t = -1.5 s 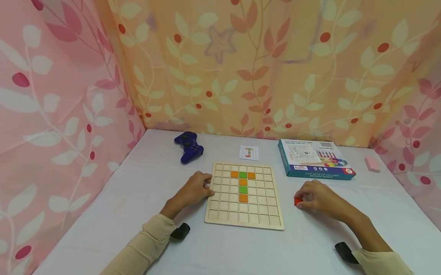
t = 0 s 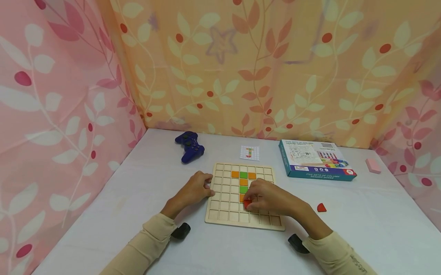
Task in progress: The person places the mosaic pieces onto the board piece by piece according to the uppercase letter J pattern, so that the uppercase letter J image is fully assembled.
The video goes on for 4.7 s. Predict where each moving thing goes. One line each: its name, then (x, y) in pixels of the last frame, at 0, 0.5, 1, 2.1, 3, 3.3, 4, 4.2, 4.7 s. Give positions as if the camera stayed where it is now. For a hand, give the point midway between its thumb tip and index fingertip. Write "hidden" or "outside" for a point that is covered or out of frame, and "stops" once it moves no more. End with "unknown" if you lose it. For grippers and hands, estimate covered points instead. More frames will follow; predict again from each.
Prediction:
red quarter-circle mosaic piece: (321, 208) (321, 208) (321, 208) hidden (320, 205) (314, 203) (275, 200) (266, 200) (247, 201)
right hand: (244, 207) (241, 209) (243, 208) (312, 206) (317, 208) (311, 207) (272, 204) (263, 203) (245, 204)

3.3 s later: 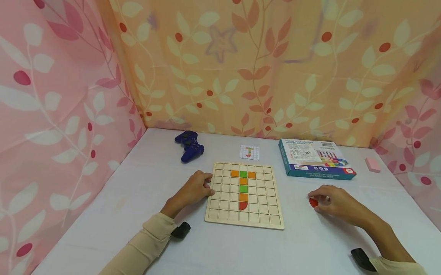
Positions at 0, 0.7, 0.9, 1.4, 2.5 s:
red quarter-circle mosaic piece: (314, 202) (275, 199) (265, 199) (246, 200) (234, 203)
right hand: (311, 206) (272, 203) (263, 202) (244, 203) (231, 208)

